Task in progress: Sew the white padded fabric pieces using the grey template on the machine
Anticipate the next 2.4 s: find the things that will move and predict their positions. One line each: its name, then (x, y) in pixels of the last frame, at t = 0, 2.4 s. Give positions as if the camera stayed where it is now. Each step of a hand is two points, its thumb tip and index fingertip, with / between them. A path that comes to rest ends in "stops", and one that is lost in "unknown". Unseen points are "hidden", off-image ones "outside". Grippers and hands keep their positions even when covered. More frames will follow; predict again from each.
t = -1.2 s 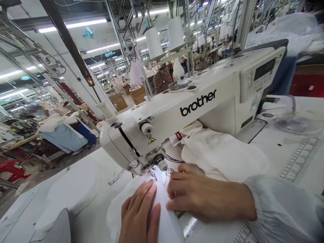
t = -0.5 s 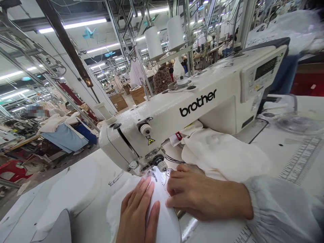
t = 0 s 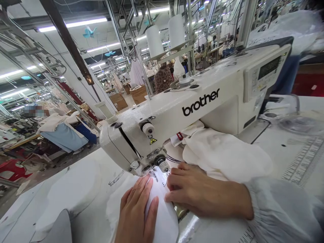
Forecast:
white padded fabric piece: (153, 209) (208, 163)
right hand: (173, 198)/(175, 203) (166, 221)/(164, 216)

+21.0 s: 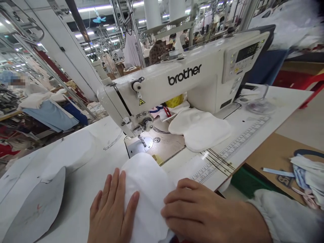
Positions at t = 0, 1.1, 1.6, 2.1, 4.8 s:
white padded fabric piece: (143, 199) (142, 200) (139, 212) (138, 214) (141, 205)
grey template: (38, 208) (38, 208) (38, 208) (38, 208) (152, 188)
left hand: (128, 195)/(122, 173) (157, 239)/(156, 199) unknown
right hand: (178, 227)/(169, 223) (160, 193)/(149, 174) (158, 217)/(142, 183) outside/(139, 221) (145, 172)/(143, 168)

